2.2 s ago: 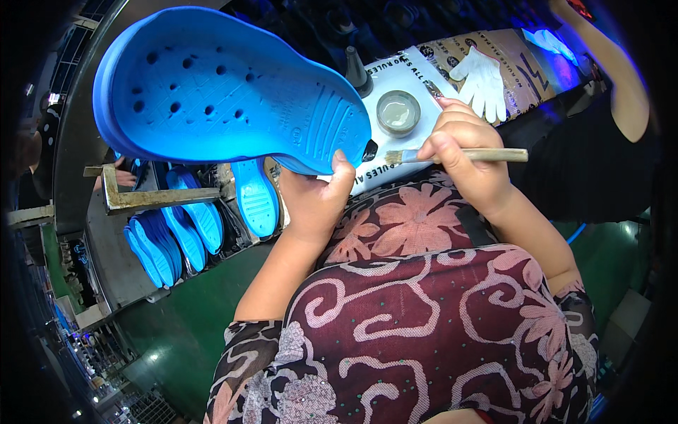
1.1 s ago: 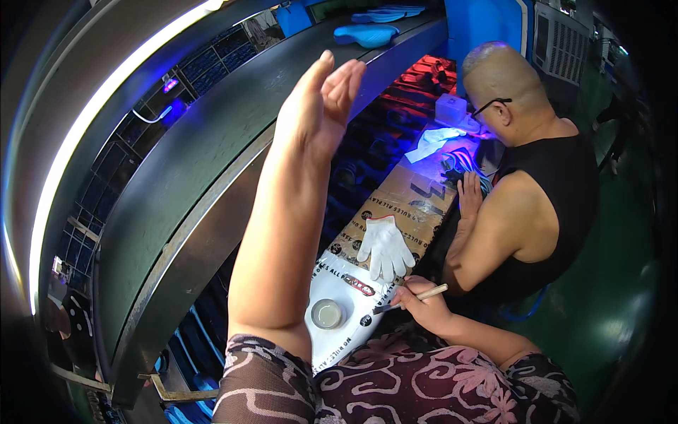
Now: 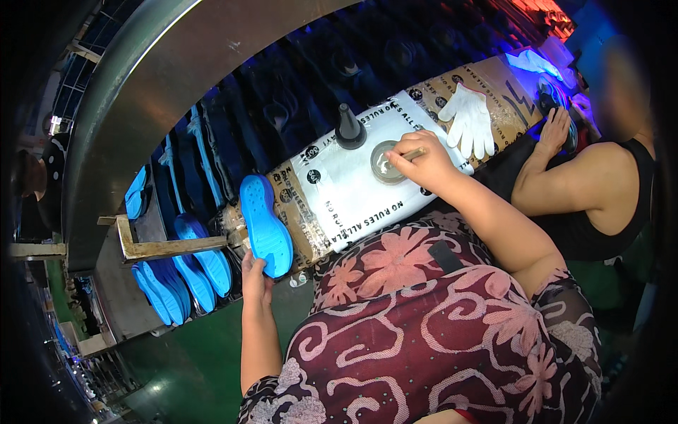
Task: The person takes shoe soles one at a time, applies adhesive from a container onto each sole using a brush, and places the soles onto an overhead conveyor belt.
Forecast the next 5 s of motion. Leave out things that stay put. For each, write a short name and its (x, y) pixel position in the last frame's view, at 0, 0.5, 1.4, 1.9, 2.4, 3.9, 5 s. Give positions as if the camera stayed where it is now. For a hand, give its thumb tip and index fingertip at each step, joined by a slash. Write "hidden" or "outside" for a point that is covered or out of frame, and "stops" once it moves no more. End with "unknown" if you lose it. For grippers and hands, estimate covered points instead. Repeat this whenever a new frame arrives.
wooden-handled glue brush: (406, 157) (425, 152) (417, 201) (410, 208) (402, 218) (525, 168) (416, 200)
stack of blue shoe soles: (265, 226) (238, 208) (251, 158) (252, 160) (246, 163) hidden hidden
stack of blue shoe soles: (207, 257) (207, 257) (207, 257) (207, 257) (207, 257) (207, 257) (215, 273)
left hand: (261, 256)/(258, 250) (279, 238)/(270, 224) (318, 219)/(298, 200) (321, 219)/(304, 201) (329, 221)/(320, 207) unknown
right hand: (391, 156)/(399, 159) (409, 145)/(412, 155) (388, 193)/(395, 203) (385, 204)/(393, 206) (376, 215)/(387, 215) (519, 152)/(514, 166) (400, 180)/(401, 200)

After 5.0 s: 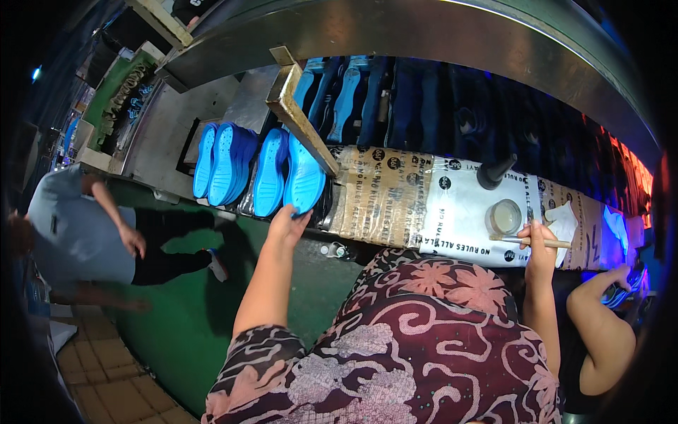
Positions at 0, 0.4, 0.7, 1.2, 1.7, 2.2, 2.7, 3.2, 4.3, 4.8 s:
wooden-handled glue brush: (533, 242) (524, 236) (532, 245) (530, 245) (526, 234) (547, 240) (533, 216) (558, 225) (537, 238) (531, 241)
stack of blue shoe soles: (304, 175) (351, 225) (412, 201) (412, 201) (412, 201) (415, 193) (440, 199) (452, 139) (464, 129) (449, 125)
stack of blue shoe soles: (271, 172) (271, 172) (271, 172) (277, 179) (369, 177) (398, 166) stops
left hand: (296, 212)/(297, 203) (319, 268)/(327, 248) (321, 222)/(323, 224) (259, 211)/(263, 204) (331, 218)/(330, 208) (397, 207)/(389, 195) (423, 211)/(424, 212) (470, 202)/(460, 172) (480, 210)/(478, 184) (484, 210)/(483, 191)
right hand: (536, 222)/(522, 235) (531, 218)/(518, 232) (537, 226)/(524, 239) (538, 227)/(525, 240) (529, 216)/(517, 228) (549, 223)/(537, 229) (529, 207)/(528, 213) (567, 211)/(550, 215) (527, 224)/(525, 228) (525, 227)/(520, 233)

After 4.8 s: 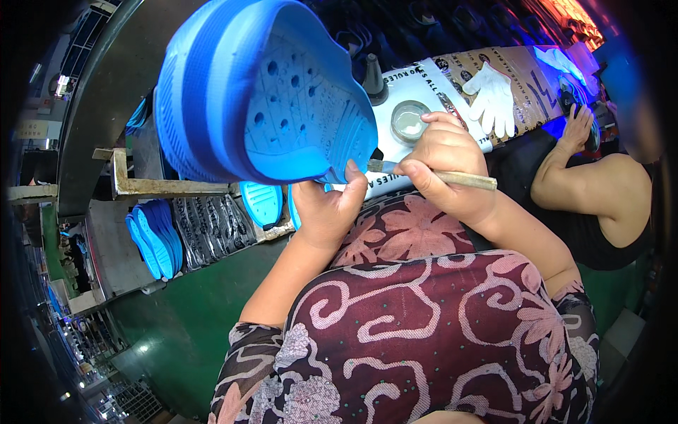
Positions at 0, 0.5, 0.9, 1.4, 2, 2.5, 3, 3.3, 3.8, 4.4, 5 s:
wooden-handled glue brush: (432, 174) (440, 170) (516, 142) (561, 142) (515, 135) (473, 154) (476, 151) (475, 139) (437, 152) (434, 155) (432, 174)
stack of blue shoe soles: (270, 95) (304, 125) (266, 61) hidden hidden hidden hidden hidden hidden hidden hidden
stack of blue shoe soles: (262, 199) hidden hidden hidden (261, 168) (248, 189) (261, 166) (245, 147) (282, 93) (288, 94) (271, 96)
left hand: (354, 166)/(334, 149) (358, 166)/(346, 145) (350, 139)/(311, 68) unknown
right hand: (408, 164)/(413, 170) (412, 156)/(418, 167) (495, 120)/(484, 138) (560, 121)/(545, 135) (509, 116)/(494, 134) (466, 131)/(451, 151) (474, 127)/(460, 148) (465, 107)/(451, 131) (403, 140)/(411, 158) (404, 145)/(418, 153) (401, 168)/(412, 168)

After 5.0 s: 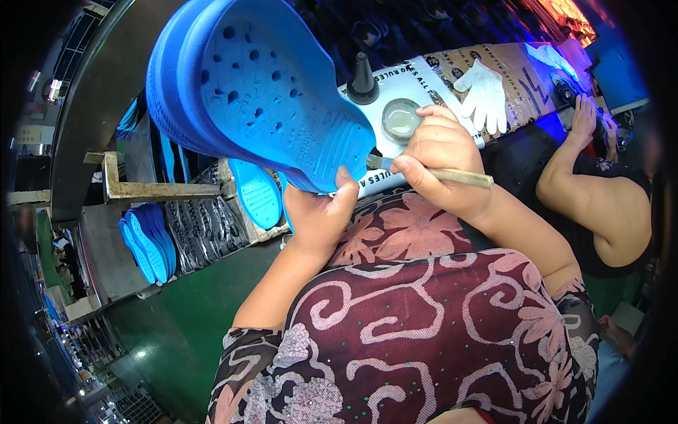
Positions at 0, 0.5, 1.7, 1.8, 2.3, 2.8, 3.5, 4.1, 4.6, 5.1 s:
wooden-handled glue brush: (429, 172) (433, 170) (535, 144) (545, 149) (558, 154) (506, 141) (482, 138) (445, 166) (449, 166) (455, 173)
stack of blue shoe soles: (263, 95) (251, 102) (386, 8) (506, 27) hidden hidden hidden hidden hidden hidden
stack of blue shoe soles: (285, 196) (285, 196) (285, 196) (285, 196) (294, 184) (301, 174) (292, 130) (295, 79) (300, 81) (274, 90)
left hand: (343, 173)/(337, 158) (341, 169)/(334, 159) (417, 166)/(385, 86) (574, 132)/(506, 71) unknown
right hand: (397, 166)/(409, 166) (407, 159)/(413, 167) (522, 119)/(516, 134) (537, 129)/(528, 143) (555, 134)/(546, 145) (500, 122)/(486, 139) (475, 113)/(459, 136) (416, 156)/(427, 163) (419, 158)/(431, 163) (425, 166)/(435, 166)

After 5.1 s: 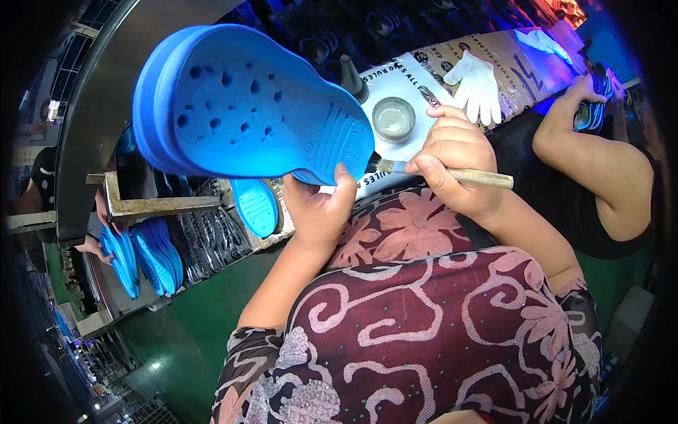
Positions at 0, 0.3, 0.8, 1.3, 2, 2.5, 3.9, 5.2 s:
wooden-handled glue brush: (443, 174) (433, 189) (435, 178) (477, 154) (563, 151) (518, 157) (481, 152) (470, 101)
stack of blue shoe soles: (254, 106) (244, 126) (236, 122) (200, 112) hidden hidden hidden hidden
stack of blue shoe soles: (254, 201) (254, 201) (254, 201) (254, 201) (254, 201) (254, 201) (252, 197) (247, 117)
left hand: (345, 167)/(314, 142) (345, 169)/(316, 146) (340, 165)/(303, 141) (322, 143)/(274, 118) unknown
right hand: (411, 169)/(422, 167) (402, 188)/(413, 183) (407, 174)/(414, 176) (467, 130)/(458, 151) (559, 129)/(549, 141) (510, 141)/(505, 156) (476, 129)/(461, 144) (466, 76)/(447, 94)

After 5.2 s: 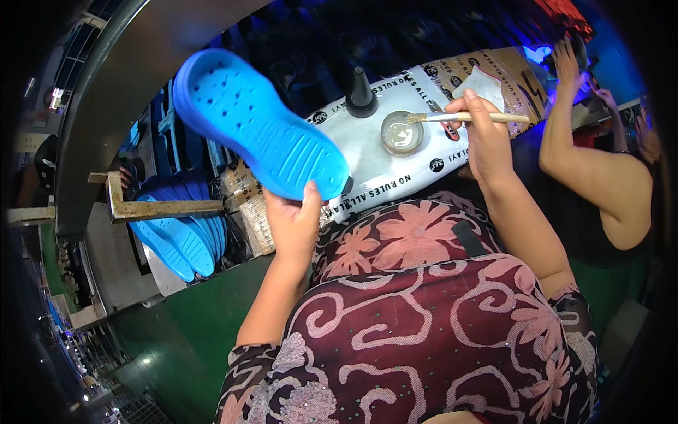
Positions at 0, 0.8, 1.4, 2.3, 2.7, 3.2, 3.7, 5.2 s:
wooden-handled glue brush: (468, 117) (421, 170) (430, 166) (416, 179) (426, 175) (496, 141) (554, 155) (217, 231)
stack of blue shoe soles: (262, 125) (266, 105) (271, 115) (274, 135) (276, 134) outside hidden hidden
left hand: (314, 181)/(287, 161) (336, 178)/(310, 158) (337, 181)/(310, 161) (339, 182)/(314, 166) (344, 184)/(318, 168) (313, 142)/(277, 100) unknown
right hand: (466, 92)/(447, 110) (392, 157)/(398, 168) (399, 157)/(406, 163) (387, 174)/(394, 179) (402, 160)/(403, 175) (479, 116)/(474, 139) (550, 135)/(540, 148) (211, 245)/(209, 228)

